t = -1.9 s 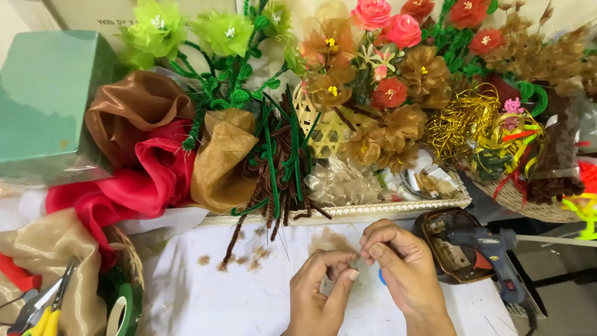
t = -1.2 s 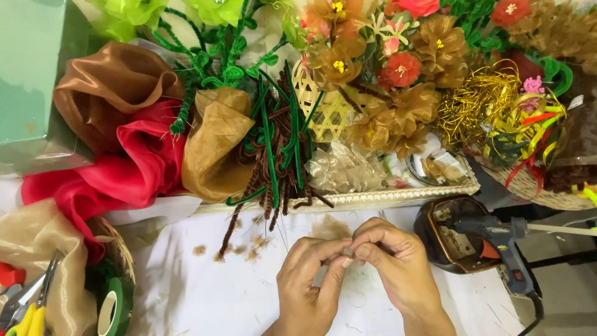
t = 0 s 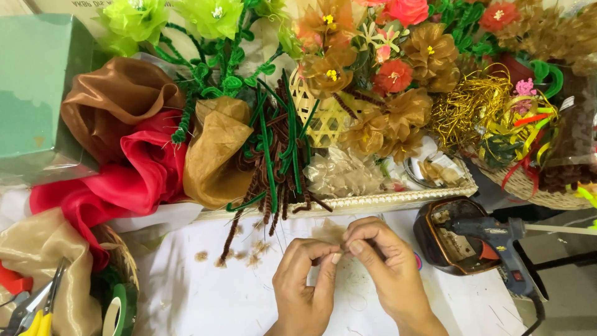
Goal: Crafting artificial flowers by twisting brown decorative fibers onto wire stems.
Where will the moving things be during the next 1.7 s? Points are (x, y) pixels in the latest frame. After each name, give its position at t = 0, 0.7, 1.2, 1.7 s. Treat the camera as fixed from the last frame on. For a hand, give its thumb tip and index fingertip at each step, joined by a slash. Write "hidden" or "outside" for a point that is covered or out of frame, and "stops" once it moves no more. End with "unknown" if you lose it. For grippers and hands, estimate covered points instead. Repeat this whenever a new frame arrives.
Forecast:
thin wire with fine brown fiber: (342, 248) (355, 253) stops
left hand: (333, 254)/(337, 250) (351, 261)/(349, 256) stops

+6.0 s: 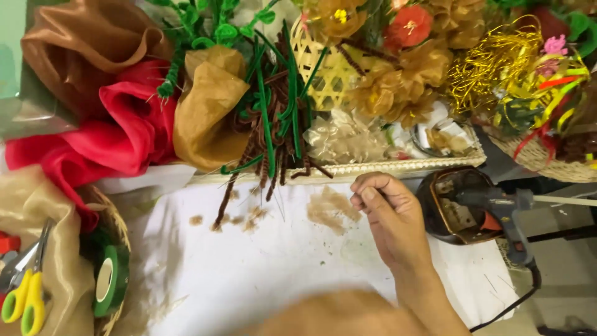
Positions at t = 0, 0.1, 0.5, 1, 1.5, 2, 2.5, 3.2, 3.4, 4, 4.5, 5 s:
thin wire with fine brown fiber: (358, 199) (362, 200) (373, 218) (370, 236) (360, 233) (353, 230) (349, 229) (346, 235) (344, 235) (344, 230) (353, 235) (355, 237)
right hand: (366, 190)/(360, 192) (369, 195)/(365, 196) (385, 206)/(378, 207) (376, 221)/(368, 223) (363, 220)/(358, 223) (357, 218)/(352, 218) (357, 229)/(355, 226) (351, 232)/(347, 231) (349, 231)/(346, 229) (353, 224)/(351, 224) (359, 226)/(356, 227) (359, 228)/(356, 231)

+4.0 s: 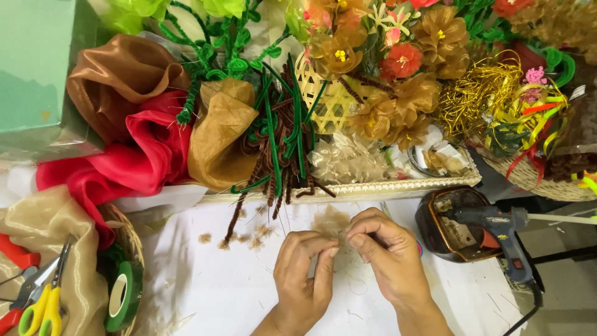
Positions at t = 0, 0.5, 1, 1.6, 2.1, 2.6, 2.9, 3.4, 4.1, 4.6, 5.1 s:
thin wire with fine brown fiber: (343, 243) (352, 247) stops
left hand: (330, 248)/(335, 243) (344, 251)/(347, 250) stops

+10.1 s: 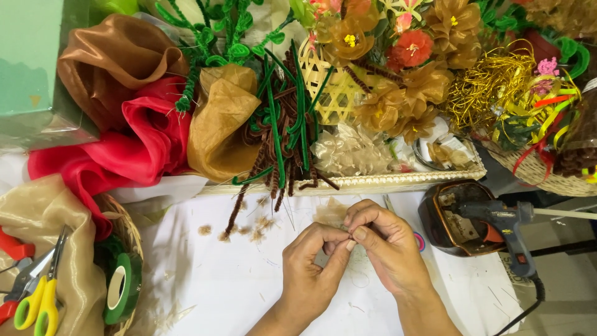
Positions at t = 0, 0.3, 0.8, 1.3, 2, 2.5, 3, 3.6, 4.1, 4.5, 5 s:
left hand: (350, 242)/(351, 241) (350, 242)/(351, 241) (350, 242)/(351, 241) (343, 239)/(347, 232) (334, 240)/(340, 238) (339, 241)/(343, 240) (341, 243)/(343, 226) (342, 241)/(347, 243) (339, 237)/(340, 248) (345, 239)/(345, 229) (340, 236)/(342, 237)

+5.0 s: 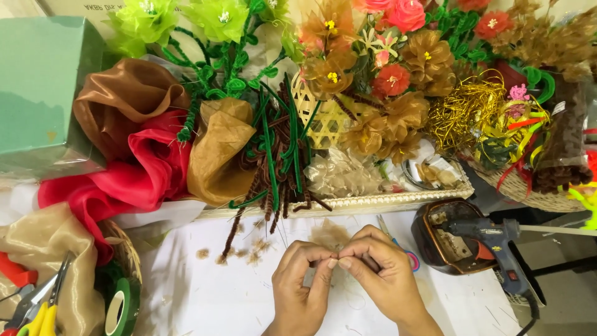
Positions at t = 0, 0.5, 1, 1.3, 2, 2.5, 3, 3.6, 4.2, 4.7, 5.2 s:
thin wire with fine brown fiber: (337, 259) (339, 262) (347, 259) stops
left hand: (332, 257)/(334, 258) (335, 260)/(335, 267) (342, 268)/(340, 254) (344, 267)/(340, 264) stops
right hand: (342, 258)/(341, 258) (346, 265)/(342, 254) (352, 257)/(349, 258) (354, 255)/(351, 256) (351, 253)/(347, 256) stops

